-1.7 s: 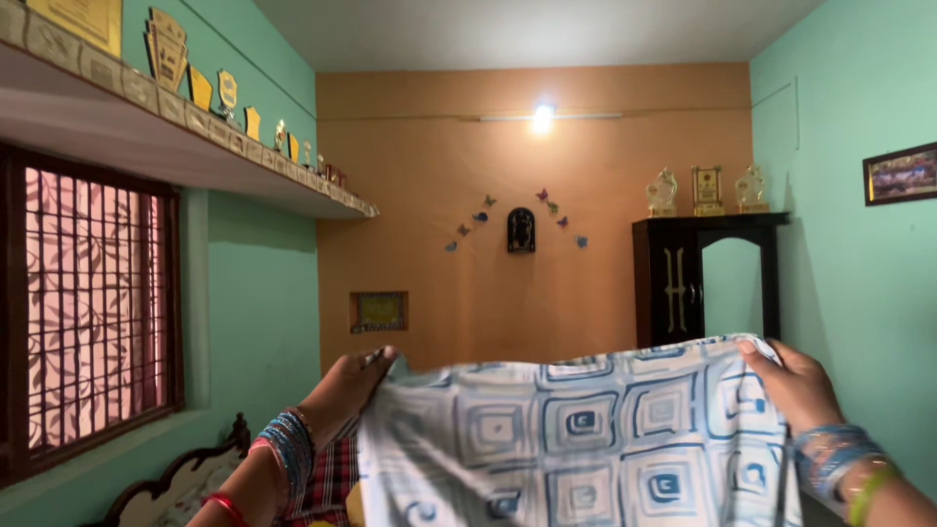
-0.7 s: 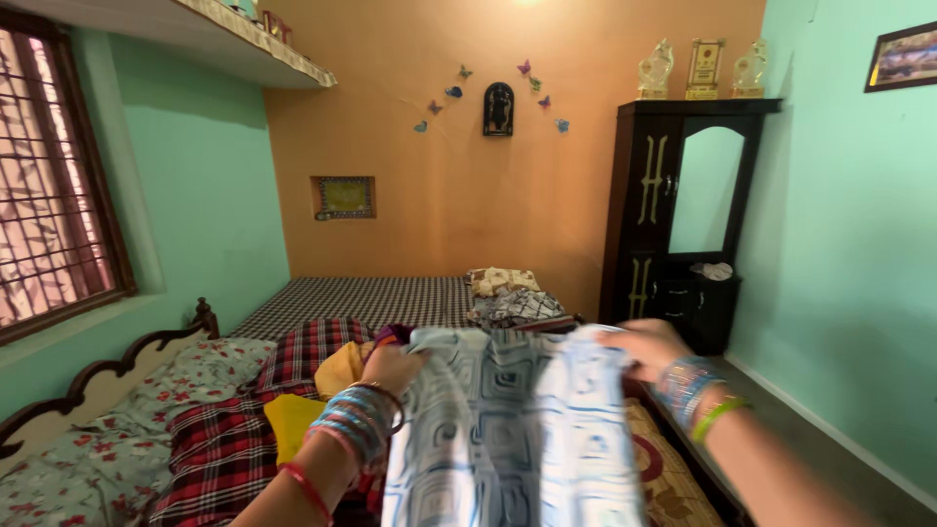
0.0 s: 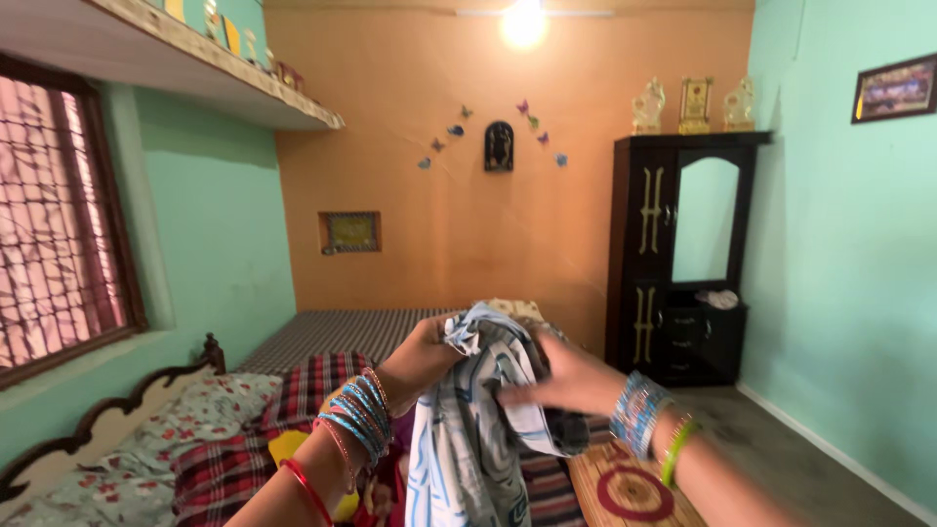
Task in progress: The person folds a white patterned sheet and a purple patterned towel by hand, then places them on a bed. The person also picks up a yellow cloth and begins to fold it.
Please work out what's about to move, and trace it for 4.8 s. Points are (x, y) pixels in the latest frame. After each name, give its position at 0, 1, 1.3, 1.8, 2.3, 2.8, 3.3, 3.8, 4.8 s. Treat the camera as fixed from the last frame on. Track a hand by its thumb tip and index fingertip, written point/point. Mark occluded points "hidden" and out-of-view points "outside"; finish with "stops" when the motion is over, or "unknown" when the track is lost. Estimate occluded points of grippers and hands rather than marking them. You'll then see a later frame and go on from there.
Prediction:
white sheet with blue square pattern: (483, 422) (474, 346) (474, 382) (471, 391) (508, 427) (494, 495) outside outside outside
left hand: (478, 343)/(491, 330) (404, 244)/(389, 254) (465, 315)/(470, 289) (514, 288)/(511, 277) (489, 359)/(491, 362) (453, 364)/(457, 373) (438, 417)/(446, 422) (401, 500)/(412, 506) outside
right hand: (512, 393)/(512, 340) (568, 258)/(570, 244) (533, 291)/(511, 269) (484, 352)/(545, 304) (549, 328)/(532, 342) (547, 411)/(542, 409) (531, 509)/(521, 492) (555, 482)/(534, 486) outside

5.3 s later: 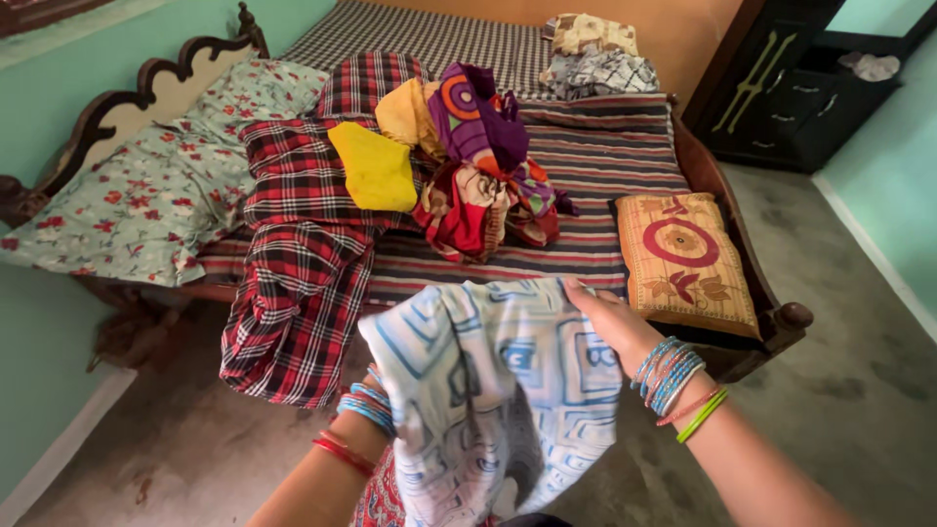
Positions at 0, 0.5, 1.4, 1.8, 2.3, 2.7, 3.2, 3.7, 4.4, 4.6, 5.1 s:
white sheet with blue square pattern: (495, 388) (479, 388) (496, 349) (501, 357) (539, 337) (532, 364) (521, 337) (461, 349) (377, 413) (397, 406) (437, 352)
left hand: (454, 333)/(476, 331) (416, 344)/(436, 332) (356, 233)/(384, 258) (395, 260)/(398, 272) (430, 260)/(443, 266) (459, 308)/(436, 314) (522, 275)/(547, 266) (447, 229)/(464, 243) (401, 351)/(413, 334) (375, 327)/(382, 294) (365, 280)/(376, 255)
right hand: (568, 283)/(551, 308) (594, 248)/(579, 264) (645, 267)/(629, 271) (651, 287)/(640, 293) (712, 243)/(668, 248) (643, 250)/(601, 255) (564, 283)/(550, 282) (585, 278)/(573, 279) (421, 378)/(399, 338) (443, 336)/(446, 315) (528, 260)/(522, 248)

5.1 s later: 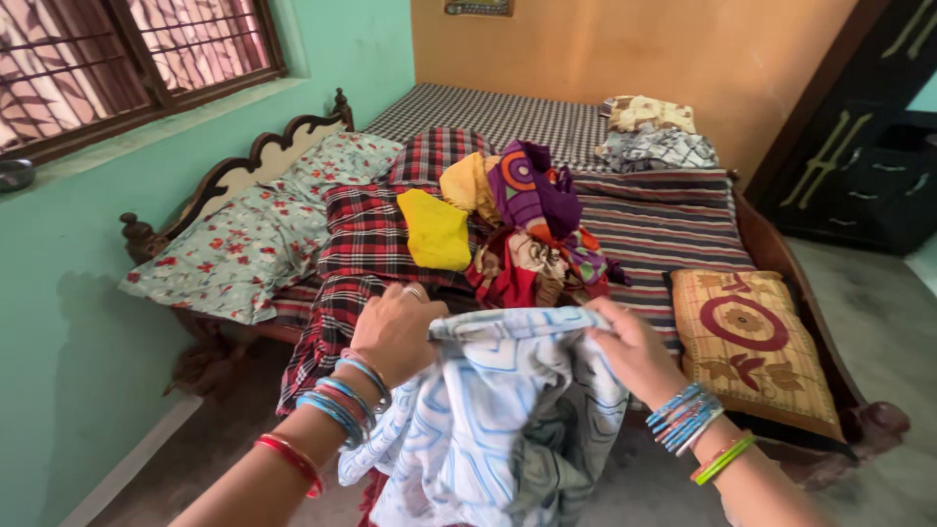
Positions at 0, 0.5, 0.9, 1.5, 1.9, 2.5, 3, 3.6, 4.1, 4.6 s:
white sheet with blue square pattern: (490, 417) (486, 387) (492, 384) (456, 368) (465, 378) (549, 380) (540, 412) (518, 454) (531, 435) (473, 406)
left hand: (431, 340)/(443, 318) (460, 286)/(490, 295) (475, 305)/(482, 268) (413, 257)/(434, 237) (441, 277)/(458, 248) (436, 301)/(446, 282) (448, 303)/(463, 290) (413, 392)/(432, 376) (472, 402)/(465, 338) (510, 340)/(482, 306)
right hand: (585, 335)/(579, 323) (531, 433)/(520, 426) (552, 387)/(543, 388) (580, 349)/(551, 352) (571, 353)/(546, 353) (686, 306)/(632, 314) (671, 346)/(658, 343) (652, 377)/(651, 363) (573, 352)/(589, 341) (496, 389)/(491, 354)

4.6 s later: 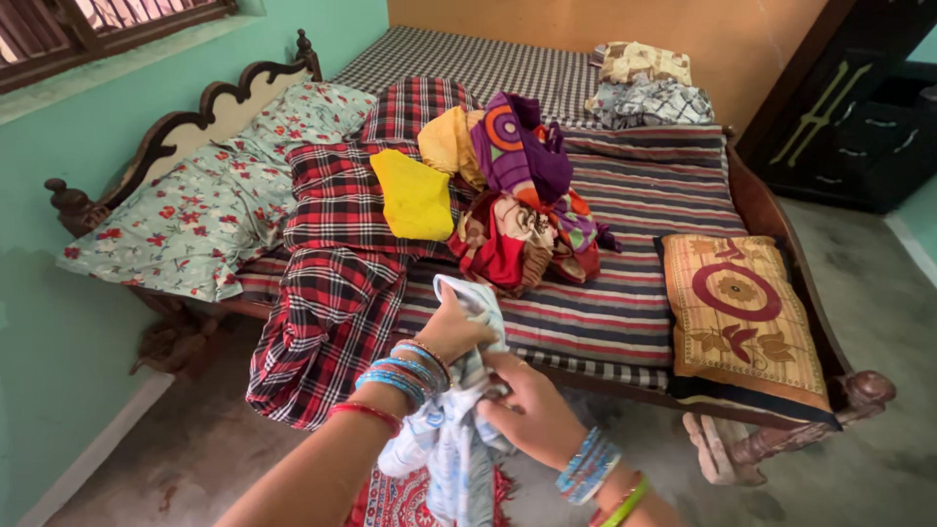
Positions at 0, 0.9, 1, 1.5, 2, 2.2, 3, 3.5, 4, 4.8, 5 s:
white sheet with blue square pattern: (457, 410) (537, 411) (536, 412) (544, 395) (527, 421) (528, 420) (590, 370) (518, 358) (556, 426) (606, 417) (634, 416)
left hand: (497, 330)/(465, 289) (469, 319)/(473, 307) (471, 329)/(488, 305) (557, 323)/(567, 315) (573, 358)/(604, 334) (565, 339)/(583, 308) (536, 356)/(540, 362) (559, 389)/(559, 359) (498, 367)/(507, 371) (665, 411)/(623, 332) (673, 440)/(653, 322)
right hand: (483, 398)/(476, 355) (551, 337)/(564, 309) (584, 342)/(596, 315) (635, 370)/(654, 355) (574, 403)/(590, 334) (590, 356)/(598, 349) (704, 371)/(684, 362) (562, 369)/(598, 340) (558, 408)/(578, 408) (669, 402)/(686, 355) (710, 383)/(726, 335)

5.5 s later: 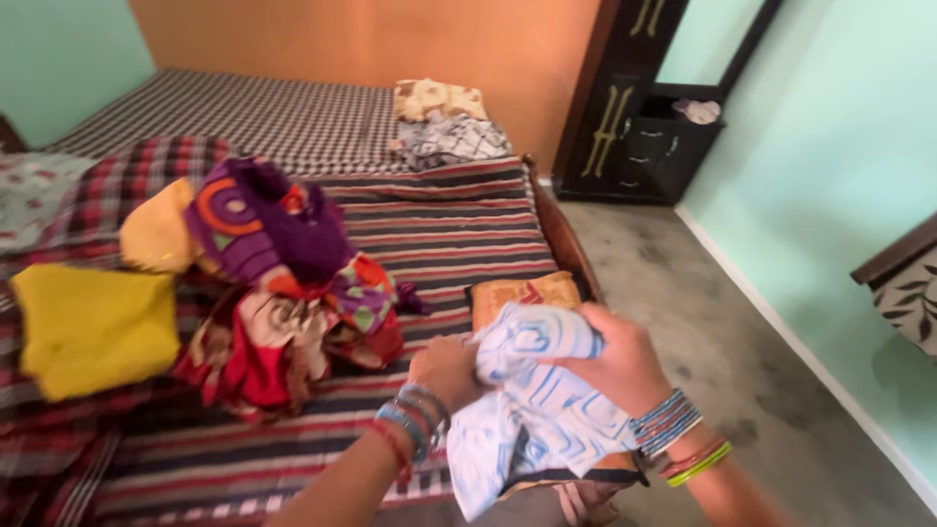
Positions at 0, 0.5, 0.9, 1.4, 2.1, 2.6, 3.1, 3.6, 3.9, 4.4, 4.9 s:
white sheet with blue square pattern: (534, 395) (572, 317) (523, 356) (570, 314) stops
purple patterned towel: (281, 237) (281, 237) (281, 237) (281, 237) (283, 224) (285, 235) (313, 281) outside outside outside outside
left hand: (494, 385)/(478, 364) (532, 299)/(538, 279) (541, 336)/(517, 308) (546, 365)/(538, 341) (309, 280)/(303, 266) (287, 283)/(286, 231) (271, 346)/(276, 314) outside outside unknown
right hand: (543, 360)/(562, 325) (606, 334)/(605, 308) (585, 337)/(589, 319) (553, 360)/(547, 338) (323, 269)/(335, 242) (292, 273)/(292, 259) (373, 345)/(378, 325) outside outside outside outside

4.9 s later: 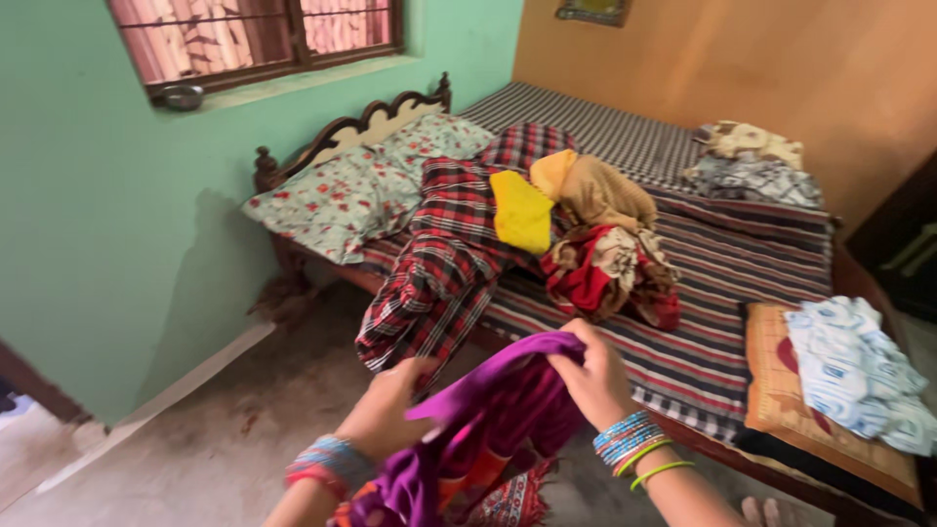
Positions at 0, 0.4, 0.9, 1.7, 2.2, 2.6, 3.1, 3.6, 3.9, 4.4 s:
purple patterned towel: (476, 432) (508, 434) (505, 449) (456, 412) (505, 432) (510, 484) (556, 471) (616, 448) (644, 426) (679, 428)
left hand: (441, 419)/(432, 362) (497, 388)/(504, 364) (564, 395)/(551, 355) (382, 290)/(361, 296) (501, 327)/(505, 318) (558, 424)/(539, 378) (544, 449)/(537, 438) (670, 388)/(663, 377) (635, 391)/(634, 366) (502, 398)/(495, 392)
right hand: (547, 355)/(553, 342) (585, 414)/(586, 387) (556, 365)/(548, 366) (573, 422)/(578, 424) (536, 377)/(560, 322) (555, 387)/(554, 373) (650, 373)/(640, 366) (672, 400)/(677, 362) (708, 363)/(702, 351) (856, 351)/(858, 354)

